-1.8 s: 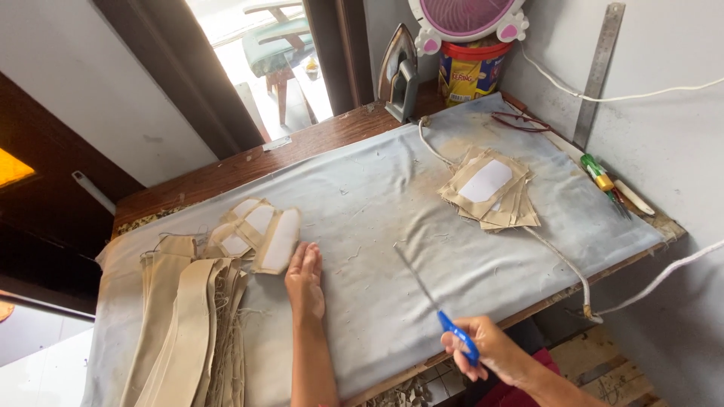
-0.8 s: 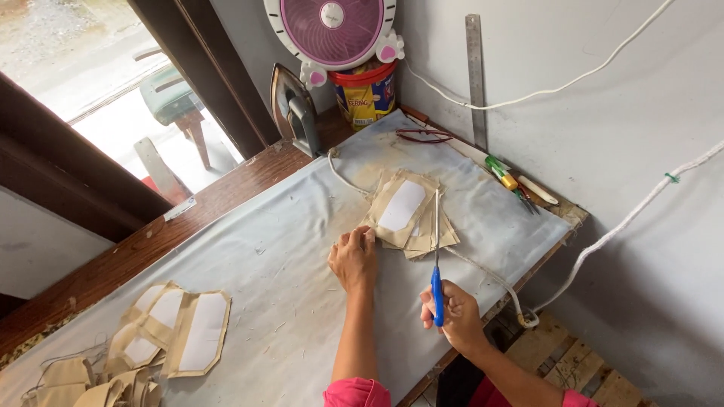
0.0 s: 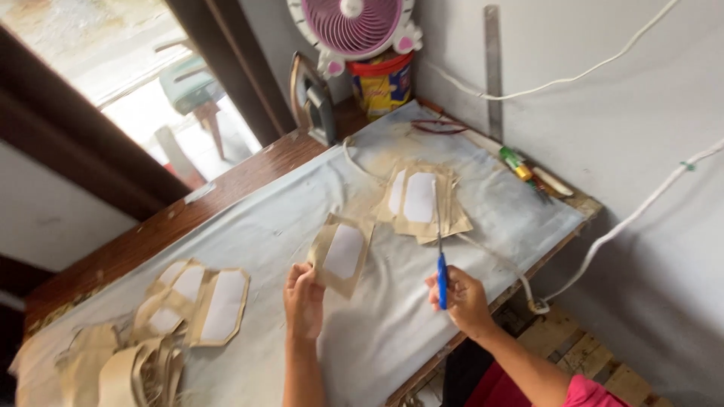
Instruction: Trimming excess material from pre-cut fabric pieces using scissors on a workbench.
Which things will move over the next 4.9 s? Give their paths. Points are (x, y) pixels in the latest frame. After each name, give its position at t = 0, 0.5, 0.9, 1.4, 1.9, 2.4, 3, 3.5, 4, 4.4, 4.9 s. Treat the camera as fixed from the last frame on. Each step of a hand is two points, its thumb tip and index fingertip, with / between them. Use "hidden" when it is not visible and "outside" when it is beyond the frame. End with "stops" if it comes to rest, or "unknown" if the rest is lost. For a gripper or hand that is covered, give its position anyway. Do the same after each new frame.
blue-handled scissors: (440, 251) (435, 254) (425, 264) (387, 331) (379, 330) (391, 337) (391, 335) (398, 337) (402, 340) (410, 343) (417, 355)
beige fabric piece with white patch: (342, 253) (321, 286) (290, 295) (305, 306) (332, 315) (337, 330) (337, 332) (336, 332) (338, 339) (337, 342) (342, 366)
left hand: (312, 271)/(307, 281) (309, 279)/(276, 272) (280, 306)/(279, 291) (296, 311)/(305, 298) (318, 314)/(325, 299) (327, 319)/(332, 308) (328, 320)/(333, 311) (327, 321)/(334, 313) (333, 327)/(340, 316) (325, 323)/(330, 320) (340, 339)/(342, 350)
right hand: (431, 287)/(433, 293) (423, 286)/(425, 291) (422, 296)/(427, 311) (396, 366)/(396, 373) (387, 362)/(389, 373) (401, 369)/(407, 378) (403, 369)/(408, 378) (407, 369)/(421, 377) (410, 372)/(426, 379) (418, 376)/(433, 383) (431, 386)/(445, 389)

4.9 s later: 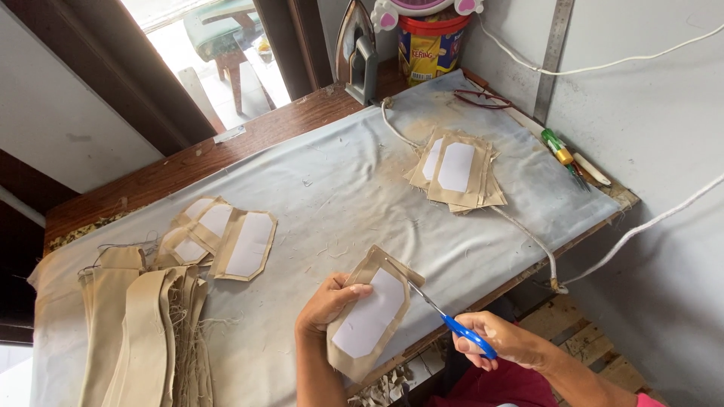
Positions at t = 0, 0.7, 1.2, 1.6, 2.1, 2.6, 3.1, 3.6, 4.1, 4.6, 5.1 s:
blue-handled scissors: (442, 314) (449, 316) (441, 315) (440, 316) (438, 315) (441, 302) (420, 267) (426, 314) (438, 329) (435, 326) (420, 262)
beige fabric piece with white patch: (369, 313) (368, 315) (368, 319) (368, 322) (368, 324) (354, 277) (357, 323) (354, 334) (354, 344) (356, 344) (345, 300)
left hand: (370, 288)/(370, 299) (371, 289)/(357, 304) (372, 292)/(348, 305) (374, 294)/(343, 306) (374, 296)/(352, 309) (332, 256)/(345, 258) (358, 291)/(363, 289) (360, 302)/(369, 253) (366, 312)/(385, 265) (370, 312)/(391, 275) (346, 267)/(344, 238)
right hand: (453, 344)/(466, 348) (458, 347)/(471, 351) (450, 348)/(463, 348) (448, 348)/(462, 351) (445, 347)/(459, 349) (448, 333)/(460, 342) (422, 307)/(429, 309) (442, 351)/(448, 351) (460, 363)/(467, 363) (459, 355)/(465, 358) (424, 300)/(431, 303)

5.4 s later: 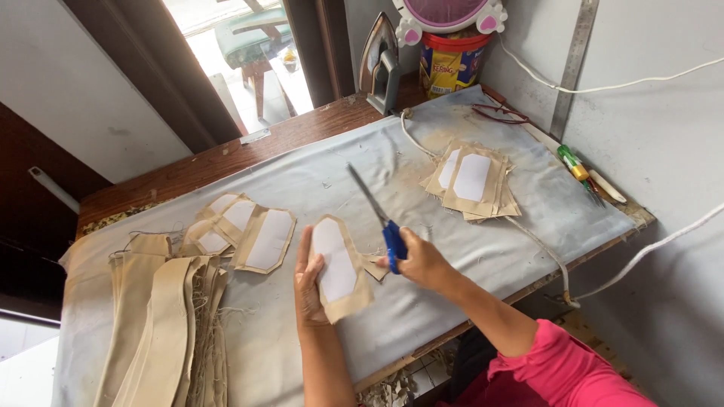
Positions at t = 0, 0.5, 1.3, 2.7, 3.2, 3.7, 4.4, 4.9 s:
blue-handled scissors: (385, 222) (373, 240) (421, 338) (386, 289) (389, 283) (392, 286) (393, 276) (395, 279)
beige fabric piece with white patch: (337, 265) (313, 253) (306, 242) (311, 237) (316, 237) (316, 238) (331, 236) (331, 236)
beige fabric offcut strip: (374, 266) (363, 275) (419, 397) hidden hidden hidden hidden hidden
left hand: (322, 255)/(306, 228) (293, 251)/(298, 240) (294, 251)/(304, 244) (312, 250)/(325, 232) (317, 248)/(329, 230) (316, 248)/(331, 231) (331, 248)/(353, 234) (332, 247)/(351, 234)
right hand: (372, 265)/(390, 250) (388, 268)/(397, 253) (435, 373)/(440, 362) (390, 320)/(397, 325) (387, 312)/(400, 316) (390, 313)/(396, 320) (391, 305)/(399, 314) (393, 306)/(395, 315)

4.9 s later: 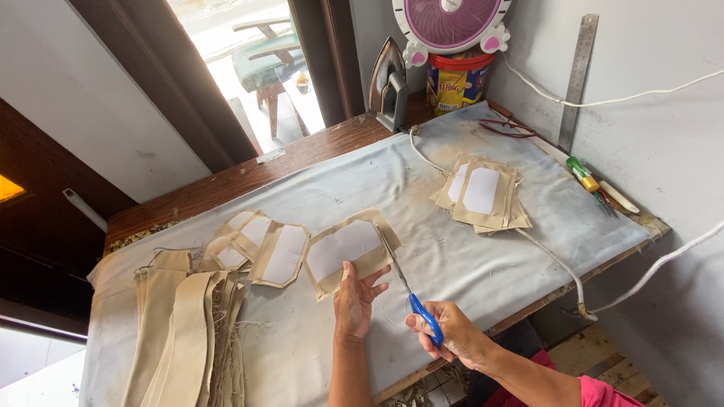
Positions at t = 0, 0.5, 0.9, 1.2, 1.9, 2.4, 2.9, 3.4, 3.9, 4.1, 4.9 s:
blue-handled scissors: (409, 293) (413, 285) (415, 285) (417, 287) (424, 295) (437, 302) (438, 301) (439, 307) (434, 321) stops
beige fabric piece with white patch: (346, 251) (356, 252) (359, 251) (357, 250) (363, 256) (370, 258) (376, 262) (372, 263) (367, 269) (370, 268) (374, 269)
left hand: (347, 262)/(366, 249) (359, 262)/(378, 254) (361, 262)/(382, 255) (356, 262)/(377, 253) (352, 263)/(359, 252) (358, 263)/(367, 259) (365, 265)/(374, 257) (362, 264)/(367, 257) (357, 263)/(364, 254) (360, 264)/(364, 252) (367, 265)/(371, 259)
right hand: (408, 320)/(410, 329) (411, 311)/(414, 320) (413, 311)/(413, 321) (414, 315)/(420, 328) (425, 323)/(427, 332) (437, 331)/(441, 341) (434, 331)/(450, 340) (439, 336)/(442, 346) (436, 353)/(447, 359) (436, 350)/(450, 355) (435, 347)/(452, 353)

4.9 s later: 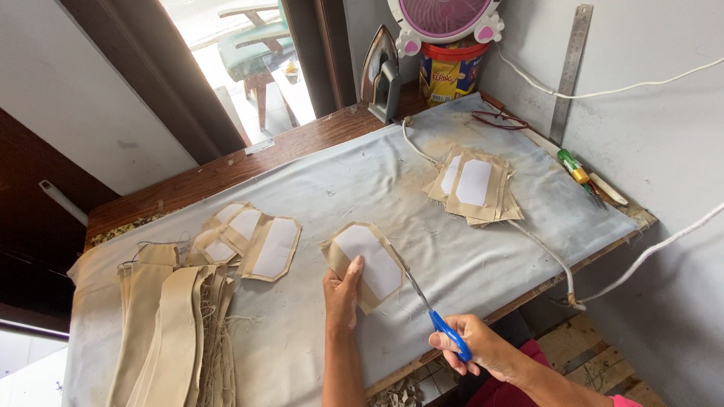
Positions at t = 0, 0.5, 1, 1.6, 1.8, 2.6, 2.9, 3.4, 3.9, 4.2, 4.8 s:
blue-handled scissors: (430, 310) (434, 311) (434, 305) (435, 304) (435, 305) (437, 300) (434, 324) (431, 340) (436, 332) (437, 332) (436, 338)
beige fabric piece with white patch: (366, 263) (371, 266) (383, 272) (391, 277) (390, 278) (370, 264) (346, 250) stops
left hand: (359, 260)/(363, 254) (364, 262)/(370, 257) (377, 267)/(384, 268) (384, 273)/(392, 269) (384, 273)/(392, 268) (372, 271)/(374, 263) (350, 260)/(346, 255) (340, 260)/(342, 254) (346, 260)/(350, 261) (346, 260)/(349, 262) (347, 259)/(346, 251)
right hand: (428, 341)/(445, 346) (432, 339)/(443, 351) (435, 332)/(437, 342) (431, 332)/(443, 341) (435, 332)/(435, 343) (434, 327)/(442, 344) (439, 353)/(446, 366) (430, 371)/(453, 374) (435, 363)/(459, 368) (436, 363)/(456, 367) (444, 368)/(460, 372)

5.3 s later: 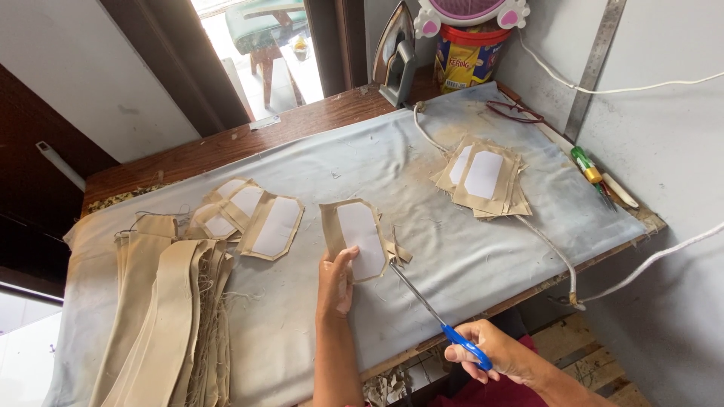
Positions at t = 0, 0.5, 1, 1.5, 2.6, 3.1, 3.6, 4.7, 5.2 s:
blue-handled scissors: (443, 324) (443, 323) (444, 323) (464, 291) (418, 231) (429, 316) (427, 317) (428, 316) (437, 315)
beige fabric piece with white patch: (355, 241) (359, 242) (357, 242) (414, 235) (369, 251) (344, 245) (344, 248) (346, 247) (354, 244)
left hand: (355, 248)/(356, 241) (358, 249)/(360, 237) (353, 245)/(358, 237) (396, 239)/(401, 234) (372, 261)/(378, 243) (348, 258)/(349, 242) (348, 262)/(350, 246) (350, 259)/(352, 246) (358, 261)/(350, 257)
right hand: (442, 355)/(463, 358) (448, 353)/(466, 358) (451, 354)/(468, 361) (463, 314)/(470, 335) (396, 257)/(401, 267) (439, 338)/(442, 357) (432, 344)/(442, 354) (432, 344)/(444, 354) (445, 343)/(452, 354)

